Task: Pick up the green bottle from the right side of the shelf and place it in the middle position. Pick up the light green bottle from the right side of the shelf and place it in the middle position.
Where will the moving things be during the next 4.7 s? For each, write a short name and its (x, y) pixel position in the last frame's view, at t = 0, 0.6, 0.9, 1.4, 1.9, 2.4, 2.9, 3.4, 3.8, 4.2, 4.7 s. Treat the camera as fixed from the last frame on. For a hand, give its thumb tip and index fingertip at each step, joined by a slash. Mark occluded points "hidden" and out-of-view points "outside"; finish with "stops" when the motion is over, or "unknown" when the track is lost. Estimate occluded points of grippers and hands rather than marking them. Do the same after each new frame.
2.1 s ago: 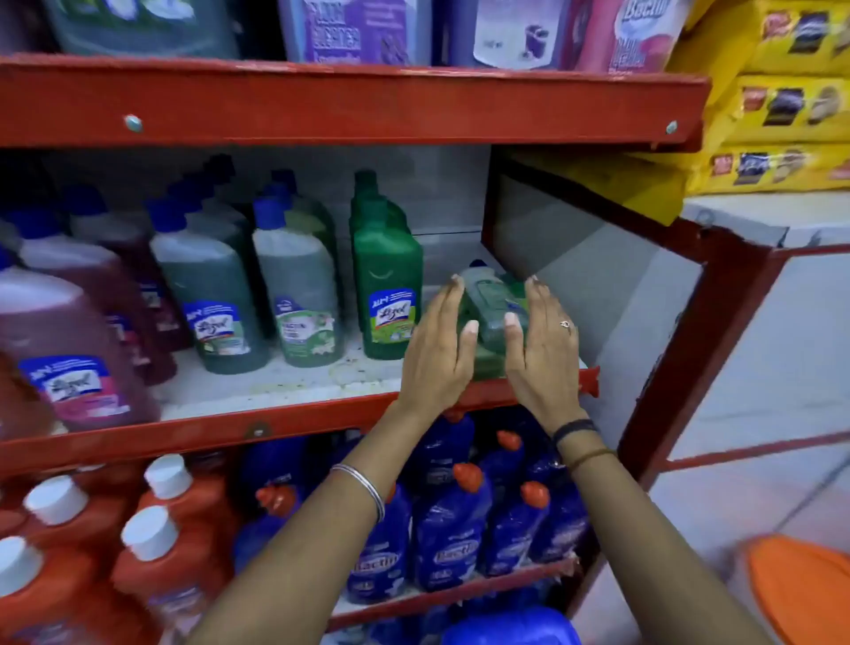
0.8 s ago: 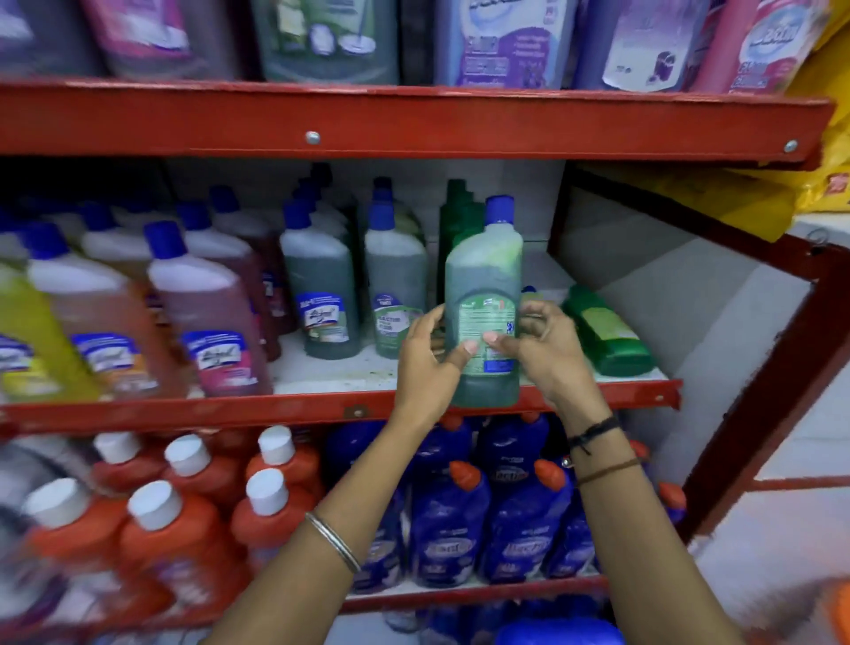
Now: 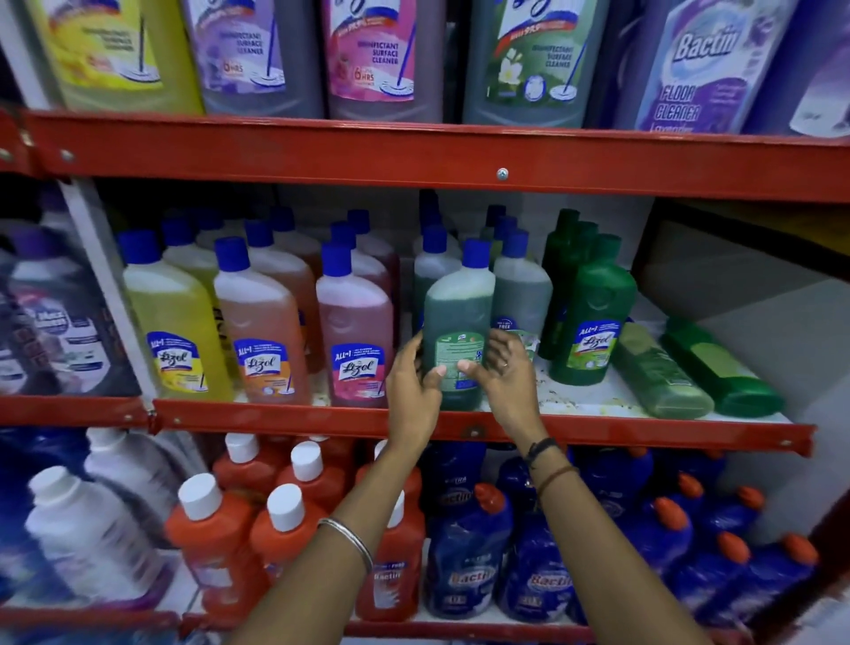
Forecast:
light green bottle with blue cap: (656, 370) (656, 370) (656, 370) (656, 370) (656, 370) (664, 360) (658, 334) (538, 331) (548, 331) (545, 329) (534, 332)
left hand: (444, 371)/(429, 333) (442, 406)/(455, 366) (450, 391)/(431, 346) (440, 402)/(413, 350) (636, 357)/(633, 342) (660, 383)/(644, 375) (658, 388)/(625, 342) (541, 387)/(517, 348) (534, 395)/(543, 360) (529, 388)/(522, 352) (522, 417)/(506, 362)
right hand: (459, 366)/(482, 336) (466, 345)/(463, 345) (461, 344)/(466, 332) (475, 344)/(461, 347) (686, 354)/(686, 351) (664, 358)/(667, 366) (655, 357)/(673, 326) (548, 366)/(558, 325) (568, 345)/(549, 340) (541, 376)/(554, 347) (553, 362)/(542, 341)

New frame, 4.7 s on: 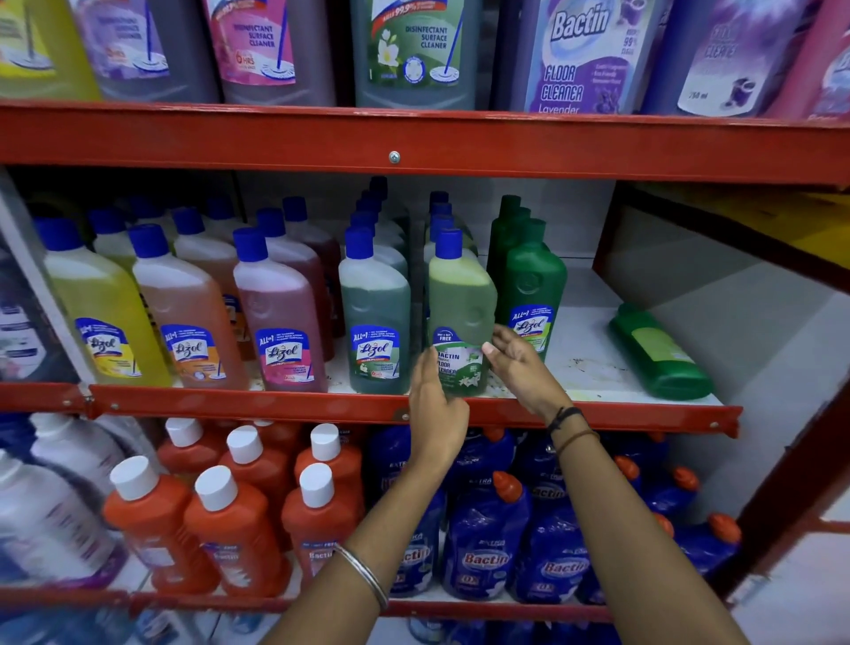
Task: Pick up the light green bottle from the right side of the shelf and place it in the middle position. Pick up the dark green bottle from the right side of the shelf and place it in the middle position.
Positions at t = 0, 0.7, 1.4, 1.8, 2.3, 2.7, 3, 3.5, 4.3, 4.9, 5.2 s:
dark green bottle with green cap: (657, 352) (657, 352) (650, 324) (565, 312) (580, 323) (585, 319) (559, 321) (557, 322) stops
left hand: (444, 399)/(433, 346) (615, 356)/(608, 339) (638, 370)/(640, 338) (542, 372)/(530, 324) (536, 405)/(549, 349) (548, 401)/(578, 362) (533, 394)/(520, 336) (531, 404)/(515, 338) (525, 413)/(514, 351) (440, 342)/(425, 322) (446, 361)/(422, 326)
right hand: (482, 346)/(476, 326) (660, 323)/(658, 326) (644, 342)/(658, 329) (561, 349)/(589, 319) (582, 360)/(592, 338) (585, 342)/(583, 329) (573, 335)/(557, 333) (581, 348)/(563, 340) (583, 357)/(575, 347) (491, 365)/(496, 340) (497, 370)/(496, 341)

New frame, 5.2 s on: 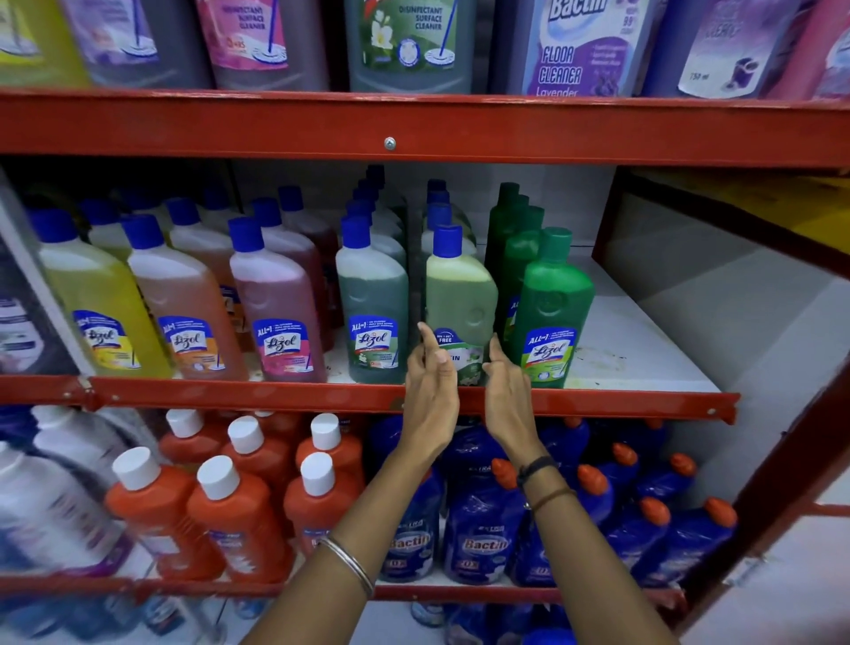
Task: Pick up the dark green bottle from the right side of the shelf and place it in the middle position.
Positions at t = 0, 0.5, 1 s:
left hand: (444, 350)/(420, 316) (345, 341)/(339, 318) (349, 336)/(337, 316)
right hand: (495, 359)/(494, 330) (404, 367)/(409, 334) (393, 353)/(412, 321)

